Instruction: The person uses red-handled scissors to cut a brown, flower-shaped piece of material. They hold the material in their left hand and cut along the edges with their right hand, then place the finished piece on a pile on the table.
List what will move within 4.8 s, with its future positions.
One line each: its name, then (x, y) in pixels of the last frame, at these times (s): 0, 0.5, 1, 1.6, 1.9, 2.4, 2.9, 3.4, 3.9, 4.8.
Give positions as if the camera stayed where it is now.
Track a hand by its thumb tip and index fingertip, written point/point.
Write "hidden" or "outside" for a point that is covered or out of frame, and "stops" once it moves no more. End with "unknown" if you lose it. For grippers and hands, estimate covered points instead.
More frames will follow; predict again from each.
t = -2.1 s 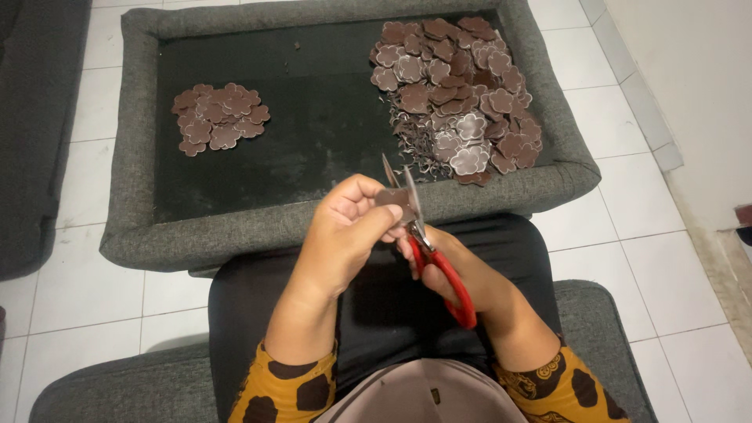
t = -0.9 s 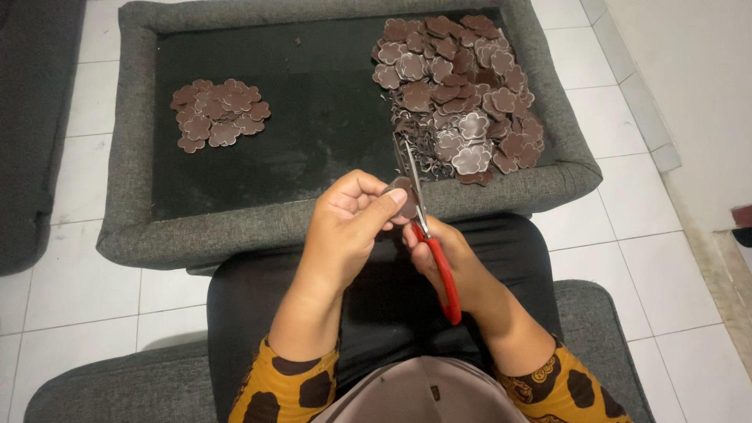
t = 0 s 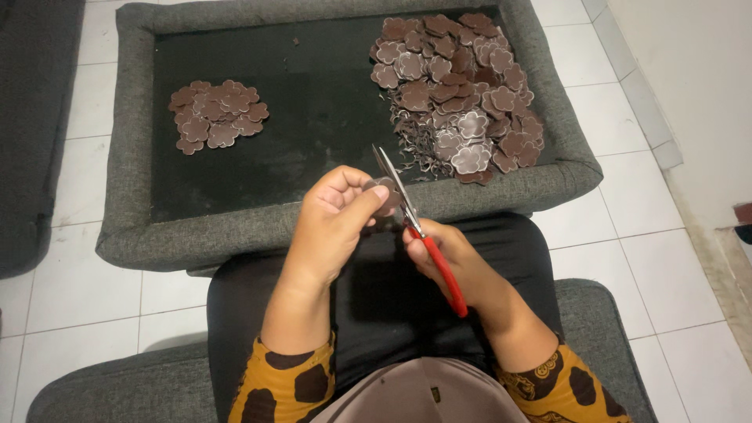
red-handled scissors: (418, 230) (416, 229) (423, 212) (410, 232) (411, 229) (412, 227) (414, 223) (410, 233) (411, 234) (411, 239)
brown flower-shaped piece: (382, 196) (377, 195) (365, 178) (371, 181) (375, 179) (376, 179) (374, 179) (371, 182) (372, 184) (368, 188)
left hand: (378, 190)/(375, 190) (376, 184)/(375, 185) (370, 181)/(371, 173) (375, 180)/(379, 182) (379, 179)/(381, 181) (381, 179)/(382, 182) (378, 180)/(380, 180) (377, 186)/(372, 177) (380, 189)/(374, 180) (372, 195)/(356, 174)
right hand: (410, 247)/(414, 258) (408, 242)/(410, 256) (410, 223)/(407, 233) (406, 251)/(398, 255) (407, 245)/(403, 255) (409, 240)/(404, 253) (413, 233)/(401, 251) (407, 260)/(399, 256) (405, 253)/(405, 260) (404, 257)/(410, 264)

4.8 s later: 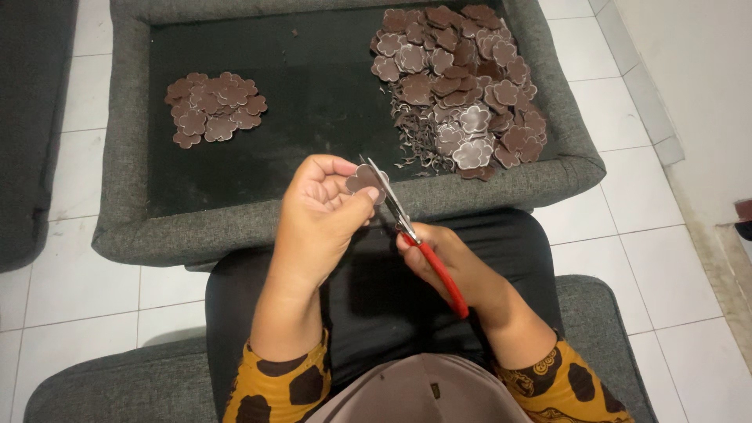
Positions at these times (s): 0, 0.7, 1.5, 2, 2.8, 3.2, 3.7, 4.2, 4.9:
brown flower-shaped piece: (368, 183) (365, 193) (365, 194) (372, 197) (379, 198) (380, 197) (388, 199) (382, 192) (383, 195)
left hand: (372, 191)/(356, 169) (370, 202)/(347, 164) (368, 202)/(348, 166) (374, 207)/(355, 169) (381, 206)/(362, 170) (382, 202)/(365, 170) (392, 200)/(390, 193) (385, 198)/(374, 181) (386, 202)/(377, 185)
right hand: (404, 252)/(410, 260) (400, 269)/(410, 264) (397, 268)/(410, 263) (402, 276)/(406, 262) (413, 275)/(408, 260) (412, 272)/(415, 260) (425, 273)/(398, 250) (429, 277)/(400, 259) (424, 269)/(402, 261)

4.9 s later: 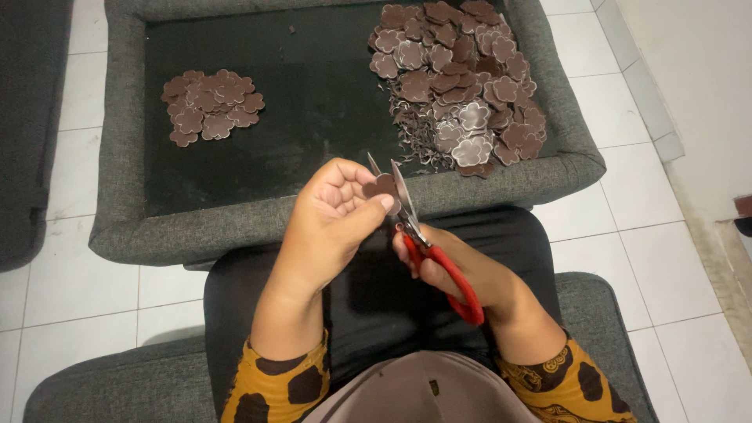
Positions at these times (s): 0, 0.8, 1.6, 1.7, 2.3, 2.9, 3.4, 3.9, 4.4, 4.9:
red-handled scissors: (418, 237) (417, 238) (423, 237) (425, 237) (424, 230) (424, 230) (424, 229) (421, 226) (421, 225) (449, 157)
brown flower-shaped piece: (382, 193) (381, 195) (394, 204) (396, 205) (400, 198) (398, 197) (400, 196) (399, 194) (393, 193) (371, 172)
left hand: (385, 201)/(376, 183) (381, 201)/(369, 180) (395, 208)/(394, 204) (399, 207)/(398, 205) (402, 199)/(396, 205) (397, 193)/(396, 189) (395, 190)/(394, 186) (393, 188)/(392, 184) (386, 187)/(386, 182) (367, 178)/(368, 155)
right hand: (423, 268)/(401, 260) (415, 269)/(414, 258) (427, 271)/(402, 248) (427, 269)/(405, 251) (413, 249)/(410, 243) (421, 264)/(403, 249) (423, 254)/(409, 253) (409, 245)/(410, 249) (416, 240)/(412, 250) (454, 161)/(431, 181)

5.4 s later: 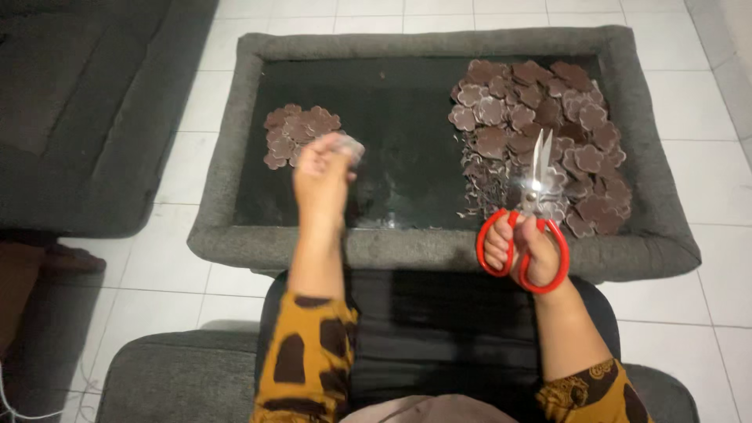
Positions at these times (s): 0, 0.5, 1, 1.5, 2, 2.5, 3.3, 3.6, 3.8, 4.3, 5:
red-handled scissors: (530, 211) (535, 208) (539, 208) (534, 208) (537, 211) (503, 177) (520, 224) (532, 210) (534, 209) (545, 212) (545, 213)
brown piece with flower outline: (491, 142) (491, 142) (491, 142) (488, 143) (479, 148) (438, 190) (438, 203) (445, 208) stops
left hand: (346, 149)/(336, 136) (417, 233)/(373, 155) (504, 209)/(463, 136) (482, 156)/(476, 128) (462, 143)/(458, 138) (409, 179)/(415, 163) (420, 200)/(432, 173) (426, 203)/(441, 174) (380, 200)/(424, 168) (422, 208)/(433, 180) (367, 201)/(405, 231)
right hand: (537, 217)/(510, 239) (553, 212)/(519, 239) (554, 217)/(518, 239) (542, 212)/(513, 233) (531, 208)/(510, 224) (449, 194)/(467, 196) (472, 223)/(490, 229) (467, 218)/(491, 222) (467, 214)/(493, 220) (478, 217)/(495, 220) (477, 217)/(499, 221)

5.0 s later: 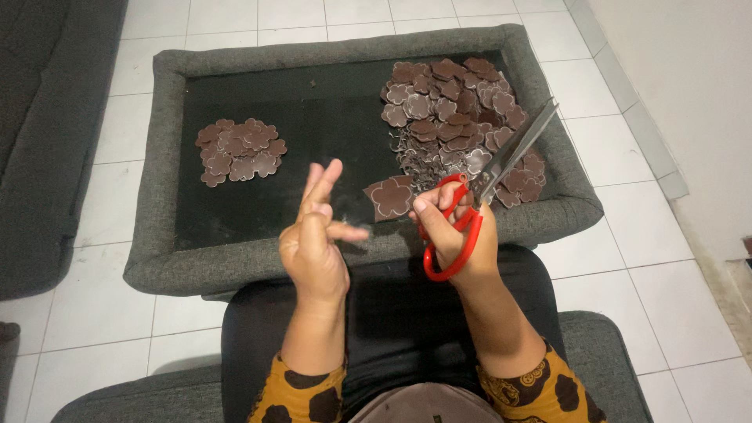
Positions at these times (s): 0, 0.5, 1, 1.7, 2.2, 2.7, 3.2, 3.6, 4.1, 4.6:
red-handled scissors: (479, 190) (437, 219) (483, 193) (429, 233) (406, 254) (408, 250) (409, 248) (407, 248) (408, 253) (406, 255)
brown piece with flower outline: (390, 197) (403, 194) (397, 199) (369, 192) (372, 195) (379, 195) (383, 194) (378, 194) (373, 196) (368, 199)
left hand: (317, 204)/(358, 226) (389, 207)/(394, 180) (356, 205)/(379, 177) (361, 200)/(352, 190) (366, 205)/(357, 207) (376, 208)/(362, 211) (378, 209)/(367, 214) (373, 208)/(361, 212) (365, 205)/(355, 209) (361, 207)/(350, 208)
right hand: (422, 204)/(442, 204) (400, 223)/(417, 227) (423, 207)/(445, 204) (390, 262)/(399, 248) (390, 275)/(390, 270) (392, 272)/(391, 265) (398, 267)/(389, 265) (401, 265)/(392, 268) (401, 267)/(399, 276) (401, 269)/(404, 279)

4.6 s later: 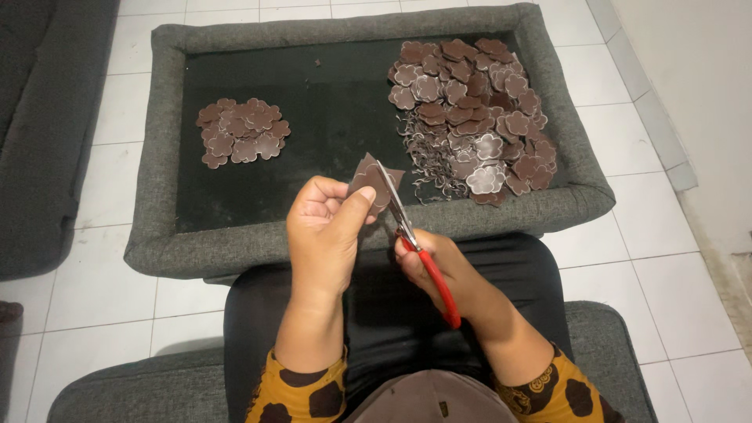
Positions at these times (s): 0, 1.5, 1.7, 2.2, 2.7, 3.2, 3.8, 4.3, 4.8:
red-handled scissors: (411, 241) (415, 243) (415, 243) (426, 242) (428, 242) (429, 246) (432, 236) stops
brown piece with flower outline: (374, 183) (384, 193) (385, 193) (394, 193) (396, 201) (398, 209) (405, 201) (397, 201) (393, 200)
left hand: (366, 191)/(354, 192) (378, 201)/(368, 199) (378, 201)/(369, 199) (397, 199)/(390, 189) (400, 205)/(395, 201) (401, 211)/(396, 208) (408, 204)/(401, 208) (397, 203)/(387, 205) (392, 202)/(385, 202)
right hand: (406, 255)/(408, 266) (406, 271)/(410, 264) (406, 267)/(410, 263) (413, 267)/(411, 257) (421, 270)/(410, 259) (430, 277)/(404, 259) (426, 253)/(408, 249) (416, 254)/(420, 256) (415, 252)/(419, 258)

